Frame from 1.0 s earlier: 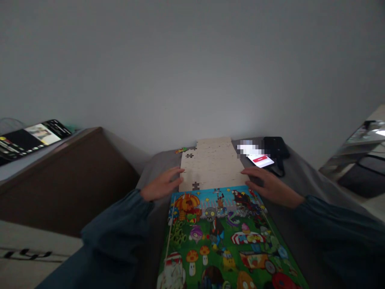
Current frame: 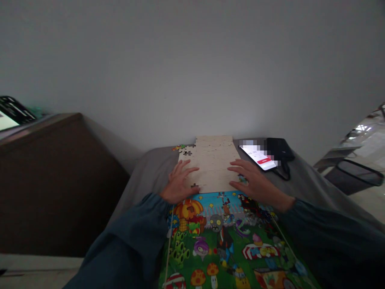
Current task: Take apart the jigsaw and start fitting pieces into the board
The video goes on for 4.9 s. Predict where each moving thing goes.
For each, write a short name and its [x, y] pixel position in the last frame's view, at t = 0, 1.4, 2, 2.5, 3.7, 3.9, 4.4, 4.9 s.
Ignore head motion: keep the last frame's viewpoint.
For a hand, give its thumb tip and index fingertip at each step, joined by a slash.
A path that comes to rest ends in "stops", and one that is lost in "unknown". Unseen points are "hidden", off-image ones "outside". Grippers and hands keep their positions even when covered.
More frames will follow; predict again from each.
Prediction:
wooden jigsaw puzzle pieces: [213, 165] [214, 164] [214, 163] [214, 163] [215, 163] [215, 162] [217, 159] [217, 157]
left hand: [198, 188]/[197, 170] [201, 172]/[202, 164] [179, 176]/[190, 161] [190, 170]/[192, 162] [207, 184]/[212, 164] [207, 181]/[212, 166] [205, 169]/[210, 172] [206, 194]/[213, 187]
right hand: [234, 182]/[228, 170] [242, 171]/[239, 168] [240, 181]/[234, 174] [242, 174]/[237, 173] [240, 186]/[228, 169] [239, 185]/[227, 173] [246, 177]/[235, 166] [238, 198]/[231, 194]

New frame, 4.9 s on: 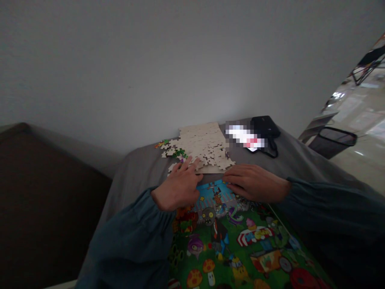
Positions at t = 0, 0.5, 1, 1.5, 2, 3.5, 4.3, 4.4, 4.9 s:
left hand: [194, 190]/[202, 181] [198, 169]/[198, 165] [197, 179]/[200, 175] [167, 172]/[163, 177] [183, 155]/[183, 148] [187, 159]/[189, 154] [193, 168]/[196, 161] [190, 162]/[194, 156] [190, 159]/[194, 153]
right hand: [228, 187]/[220, 184] [225, 185]/[216, 177] [221, 181]/[213, 169] [228, 164]/[230, 167] [226, 169]/[216, 158] [227, 170]/[219, 166] stops

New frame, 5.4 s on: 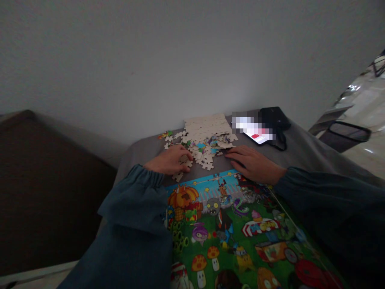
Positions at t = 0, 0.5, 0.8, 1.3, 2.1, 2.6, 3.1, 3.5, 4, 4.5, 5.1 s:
left hand: [189, 168]/[192, 161] [188, 145]/[194, 143] [189, 143]/[194, 141] [184, 180]/[190, 158] [205, 168]/[205, 159] [202, 166]/[202, 160] [205, 164]/[207, 159] [209, 160]/[214, 160] [210, 163]/[212, 153] [204, 158]/[206, 154] [211, 155]/[214, 150]
right hand: [233, 163]/[225, 159] [233, 163]/[225, 158] [233, 162]/[225, 158] [233, 162]/[225, 158] [233, 162]/[224, 158] [233, 163]/[224, 159] [236, 166]/[216, 158] [239, 169]/[215, 167] [237, 165]/[217, 158] [234, 163]/[219, 153] [235, 167]/[217, 158]

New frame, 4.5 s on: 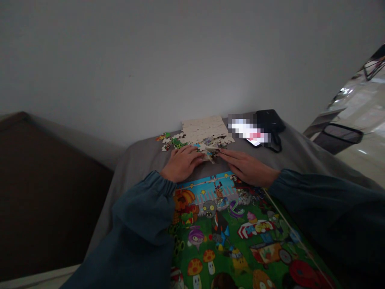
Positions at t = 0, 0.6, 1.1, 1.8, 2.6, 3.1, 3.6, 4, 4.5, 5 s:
left hand: [201, 160]/[203, 156] [208, 157]/[211, 153] [201, 152]/[202, 153] [198, 155]/[202, 155] [192, 154]/[200, 152] [190, 153]/[198, 144] [194, 153]/[199, 148] [193, 154]/[198, 147] [203, 162]/[207, 159] [201, 158]/[203, 156]
right hand: [230, 165]/[215, 156] [230, 169]/[213, 160] [231, 169]/[215, 157] [231, 156]/[224, 153] [228, 161]/[224, 158] [228, 160]/[222, 150] [230, 155]/[227, 149] [233, 151]/[227, 142] [228, 165]/[221, 166] [228, 165]/[219, 157]

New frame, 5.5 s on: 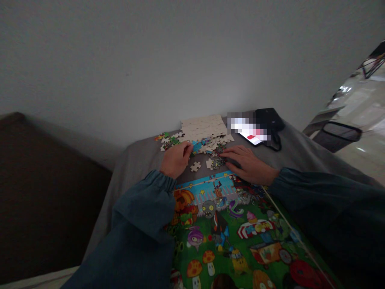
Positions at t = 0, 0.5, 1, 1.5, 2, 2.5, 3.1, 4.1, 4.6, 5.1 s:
left hand: [192, 148]/[192, 150] [192, 154]/[196, 152] [193, 156]/[192, 156] [193, 157]/[196, 152] [196, 154]/[191, 159] [194, 150]/[194, 141] [194, 152]/[198, 143] [192, 151]/[199, 143] [192, 151]/[200, 143] [192, 153]/[195, 147]

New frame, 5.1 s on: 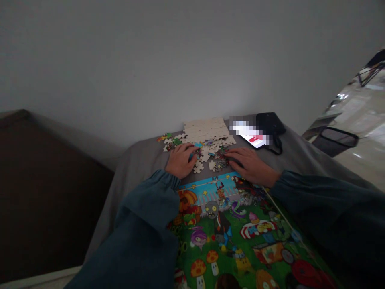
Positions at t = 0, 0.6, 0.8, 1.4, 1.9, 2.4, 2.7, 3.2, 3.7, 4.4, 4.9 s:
wooden jigsaw puzzle pieces: [205, 144] [200, 142] [199, 142] [199, 141] [197, 140] [196, 140] stops
left hand: [195, 154]/[198, 148] [194, 155]/[198, 148] [194, 155]/[198, 148] [194, 154]/[198, 148] [193, 154]/[195, 147] [190, 154]/[193, 142] [192, 154]/[194, 141] [194, 150]/[194, 140] [194, 150]/[195, 142] stops
right hand: [229, 163]/[222, 157] [218, 161]/[215, 150] [215, 157]/[214, 149] [209, 153]/[206, 141] [201, 157]/[199, 138] [195, 154]/[197, 138] [195, 150]/[200, 141] [199, 144]/[196, 134] [202, 143]/[203, 133] [206, 135]/[196, 130] [207, 136]/[213, 123]

